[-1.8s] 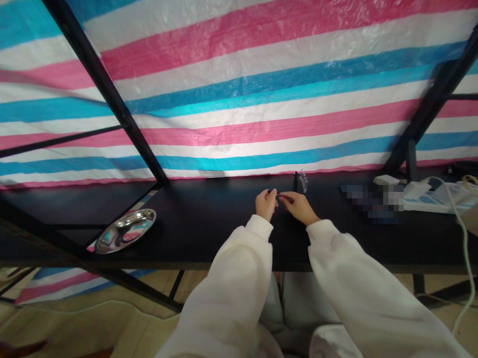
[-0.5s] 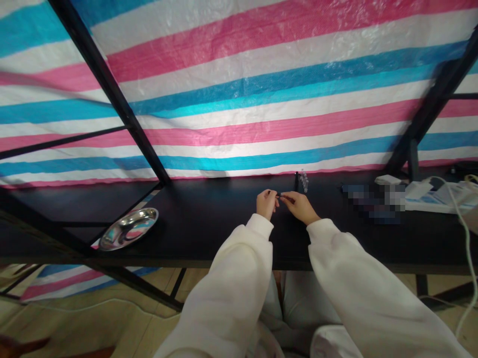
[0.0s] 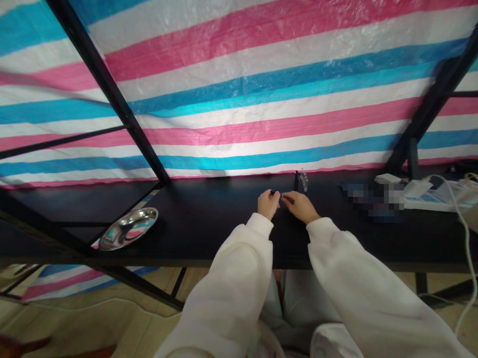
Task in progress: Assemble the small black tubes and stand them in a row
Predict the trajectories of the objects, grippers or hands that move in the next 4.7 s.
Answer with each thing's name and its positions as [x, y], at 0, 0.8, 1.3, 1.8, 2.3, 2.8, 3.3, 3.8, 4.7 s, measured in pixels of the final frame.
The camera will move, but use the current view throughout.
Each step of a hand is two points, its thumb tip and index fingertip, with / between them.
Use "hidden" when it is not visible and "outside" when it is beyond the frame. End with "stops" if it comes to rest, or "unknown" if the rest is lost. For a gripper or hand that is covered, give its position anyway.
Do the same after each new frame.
left hand: [278, 194]/[278, 200] [281, 197]/[279, 204] [281, 197]/[281, 204] [284, 195]/[281, 205] [284, 196]/[282, 206] [284, 199]/[282, 200] [282, 205]/[279, 206] stops

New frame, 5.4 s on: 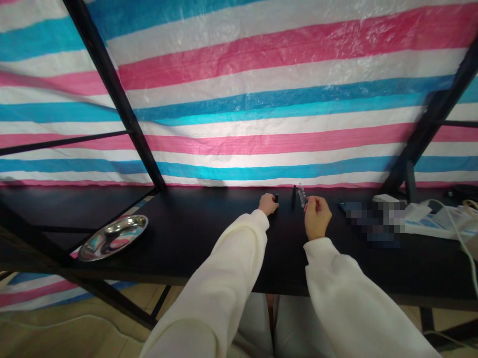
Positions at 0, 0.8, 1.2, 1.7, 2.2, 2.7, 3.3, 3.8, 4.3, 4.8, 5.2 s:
small black tube: hidden hidden hidden [293, 199] [292, 200] [277, 210] [276, 213] [273, 209] stops
small clear vial: hidden hidden hidden hidden hidden [303, 201] [303, 201] [285, 204] [280, 208] stops
left hand: [278, 206]/[277, 205] [285, 207]/[280, 206] [292, 205]/[295, 197] [294, 206]/[295, 202] [291, 204]/[292, 203] [275, 209]/[273, 211] [274, 211]/[272, 213] [270, 207]/[270, 210] [270, 204]/[267, 209] [272, 205]/[269, 209] [275, 207]/[271, 209]
right hand: [312, 198]/[308, 200] [312, 199]/[308, 201] [314, 199]/[310, 200] [318, 198]/[314, 199] [319, 200]/[317, 199] [302, 205]/[308, 202] [301, 204]/[304, 204] [287, 206]/[288, 205] [284, 212]/[283, 211] stops

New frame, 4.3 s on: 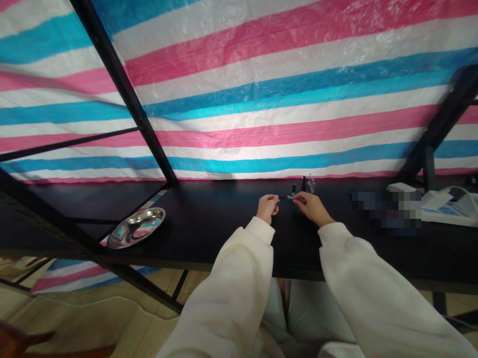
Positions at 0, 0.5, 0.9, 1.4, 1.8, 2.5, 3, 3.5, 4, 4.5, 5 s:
small black tube: [282, 198] [284, 198] [285, 199] [286, 199] [286, 200] [286, 198] [281, 198] [280, 199] [283, 191] [288, 188] [288, 188]
left hand: [280, 194]/[277, 199] [282, 196]/[280, 199] [286, 197]/[282, 199] [286, 196]/[281, 197] [287, 198]/[284, 198] [289, 198]/[285, 199] [288, 199]/[285, 198] [286, 202]/[285, 202] [284, 198]/[283, 198] [289, 196]/[287, 195] [290, 197]/[289, 196]
right hand: [294, 202]/[293, 201] [294, 201]/[293, 200] [293, 203]/[291, 199] [292, 203]/[291, 199] [292, 203]/[289, 197] [291, 203]/[286, 195] [290, 203]/[287, 203] [292, 203]/[287, 203] [317, 189]/[314, 185] stops

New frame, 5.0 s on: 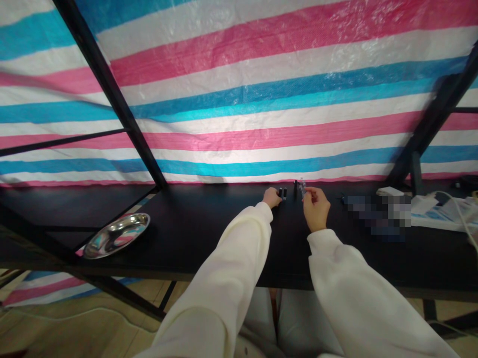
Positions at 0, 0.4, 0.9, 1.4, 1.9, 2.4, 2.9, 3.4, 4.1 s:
small black tube: hidden hidden hidden hidden hidden [296, 188] [296, 187] [272, 203] [274, 201]
left hand: [282, 202]/[281, 200] [274, 208]/[271, 208] [272, 206]/[274, 208] [273, 207]/[276, 210] [274, 207]/[276, 210] [274, 208]/[276, 210] [275, 208]/[277, 210] [273, 206]/[277, 201] [281, 203]/[282, 200]
right hand: [308, 194]/[305, 190] [310, 194]/[307, 190] [307, 202]/[311, 196] [301, 196]/[305, 195] [305, 194]/[307, 196] [295, 193]/[299, 189] [296, 190]/[300, 190] [272, 204]/[274, 202] [284, 197]/[280, 202]

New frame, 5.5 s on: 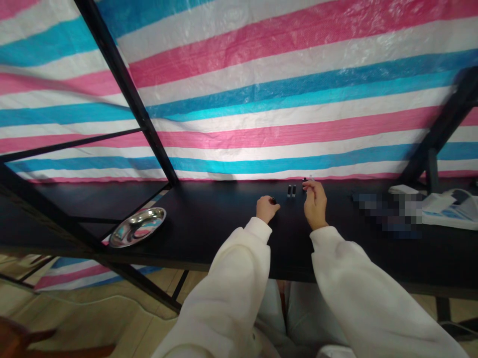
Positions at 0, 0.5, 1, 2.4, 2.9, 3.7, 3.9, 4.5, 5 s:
small black tube: [273, 201] [279, 193] [283, 189] stops
small black tube: hidden hidden hidden hidden hidden [304, 186] [304, 183] [305, 184] [283, 197]
left hand: [278, 205]/[276, 205] [280, 200]/[280, 200] [285, 198]/[284, 197] [279, 201]/[277, 209] [280, 202]/[278, 211] [280, 201]/[278, 210] [280, 202]/[278, 211] [281, 202]/[279, 211] [289, 202]/[288, 196]
right hand: [310, 189]/[303, 185] [317, 188]/[310, 186] [317, 189]/[310, 187] [319, 191]/[322, 188] [310, 188]/[315, 187] [311, 186]/[310, 185] [304, 187]/[309, 184] [304, 187]/[307, 186] [297, 183]/[303, 184]

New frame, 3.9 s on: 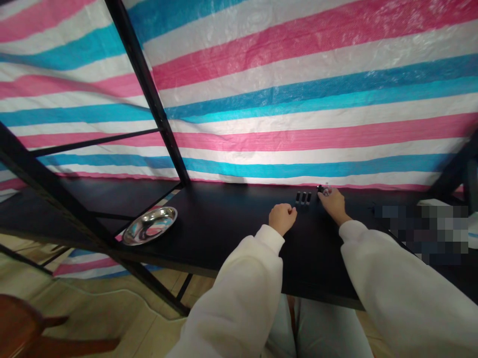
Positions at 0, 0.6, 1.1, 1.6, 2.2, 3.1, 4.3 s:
small black tube: [320, 190] [321, 191] [298, 204] [297, 205] [300, 205] stops
left hand: [294, 209]/[292, 218] [295, 209]/[293, 219] [305, 210]/[303, 203] [304, 203]/[305, 205] [302, 201]/[300, 211] [299, 200]/[300, 208] [303, 203]/[302, 210]
right hand: [320, 194]/[325, 191] [319, 194]/[322, 193] [314, 190]/[320, 192] [303, 204]/[307, 202] [301, 207]/[299, 202] [313, 198]/[305, 208] [308, 201]/[306, 209]

